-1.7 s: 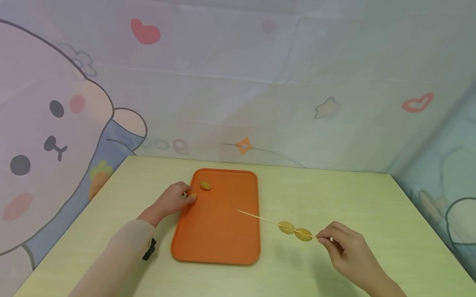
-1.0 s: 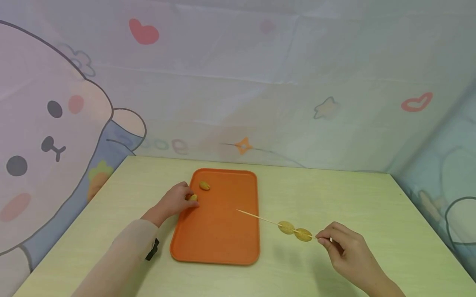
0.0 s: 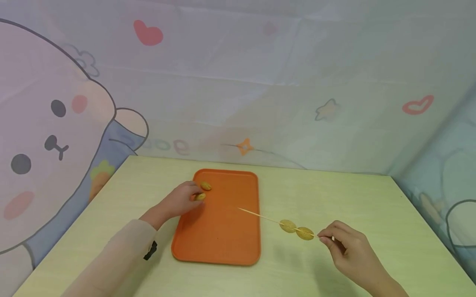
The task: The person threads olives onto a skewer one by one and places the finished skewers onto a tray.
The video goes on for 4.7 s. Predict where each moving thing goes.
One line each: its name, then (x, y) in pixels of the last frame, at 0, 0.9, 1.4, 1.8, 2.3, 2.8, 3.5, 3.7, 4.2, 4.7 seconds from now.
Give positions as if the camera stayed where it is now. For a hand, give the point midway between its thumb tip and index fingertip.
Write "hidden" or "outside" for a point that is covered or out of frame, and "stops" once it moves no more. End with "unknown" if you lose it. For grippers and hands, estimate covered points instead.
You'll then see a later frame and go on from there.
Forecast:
wooden skewer with olives: (283, 224) (281, 229) (276, 238) (271, 244) (269, 246) (268, 245) (268, 246) (268, 246) stops
yellow-green olive: (200, 197) (212, 209) (217, 225) (219, 233) (220, 235) (222, 236) (224, 238) stops
left hand: (204, 198) (216, 209) (220, 224) (223, 230) (225, 233) (226, 236) (229, 236) stops
right hand: (312, 234) (309, 237) (303, 244) (299, 248) (296, 249) (296, 249) (296, 249) (297, 249) (296, 248) (294, 247)

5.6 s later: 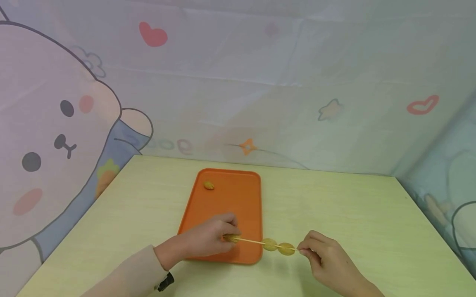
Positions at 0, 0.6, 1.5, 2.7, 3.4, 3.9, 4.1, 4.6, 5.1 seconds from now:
wooden skewer with olives: (264, 243) (261, 244) (257, 245) (252, 246) (253, 244) (254, 241) (257, 240) (265, 238) (271, 235)
yellow-green olive: (232, 238) (234, 240) (237, 242) (241, 244) (242, 241) (242, 237) (245, 236) (254, 234) (259, 232)
left hand: (237, 237) (239, 239) (240, 240) (243, 242) (245, 240) (247, 233) (246, 230) (239, 215) (225, 186)
right hand: (294, 246) (289, 245) (284, 245) (281, 247) (282, 246) (283, 243) (285, 242) (294, 242) (301, 241)

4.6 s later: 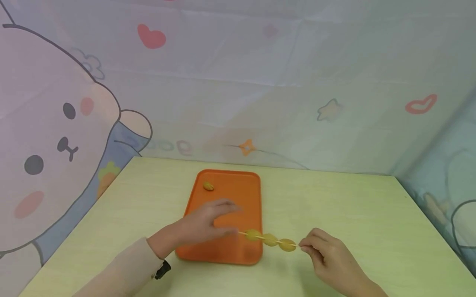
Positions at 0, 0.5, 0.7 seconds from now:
left hand: (239, 216) (225, 187) (222, 181)

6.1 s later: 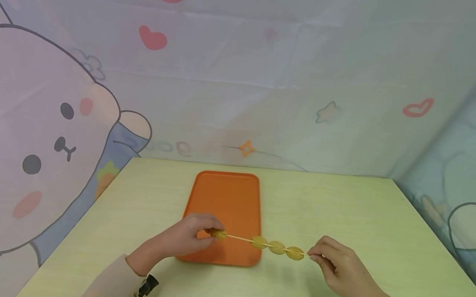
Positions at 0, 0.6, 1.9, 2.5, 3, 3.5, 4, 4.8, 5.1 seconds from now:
wooden skewer with olives: (271, 246) (271, 247) (269, 246) (268, 245) (266, 246) (265, 245) (262, 246) (261, 237) (259, 226)
yellow-green olive: (259, 243) (259, 243) (257, 242) (255, 241) (254, 241) (253, 242) (251, 243) (250, 234) (247, 224)
yellow-green olive: (218, 234) (220, 235) (226, 235) (229, 236) (230, 237) (232, 238) (234, 241) (232, 231) (229, 220)
left hand: (221, 232) (225, 234) (231, 236) (233, 236) (234, 237) (236, 239) (237, 240) (235, 231) (229, 218)
right hand: (303, 251) (304, 251) (301, 251) (299, 250) (298, 249) (297, 249) (295, 250) (293, 241) (291, 229)

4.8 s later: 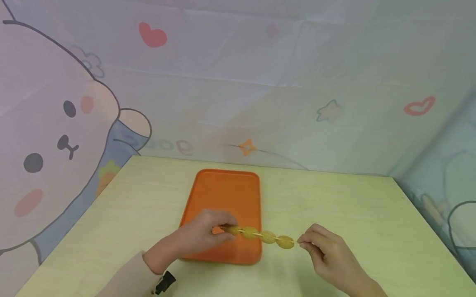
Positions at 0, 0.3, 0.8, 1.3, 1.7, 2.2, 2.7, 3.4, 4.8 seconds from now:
wooden skewer with olives: (262, 235) (260, 225) (256, 191) (242, 183) (241, 183) (240, 188) (239, 191) stops
yellow-green olive: (251, 233) (248, 223) (246, 190) (235, 180) (234, 180) (234, 185) (233, 188) stops
yellow-green olive: (233, 229) (230, 219) (231, 186) (223, 177) (223, 176) (224, 181) (224, 184) stops
left hand: (236, 230) (230, 217) (196, 205) (191, 212) (188, 219) (185, 227) (184, 232) stops
right hand: (294, 239) (292, 227) (285, 200) (268, 188) (263, 189) (260, 193) (259, 195) (260, 196) (256, 199)

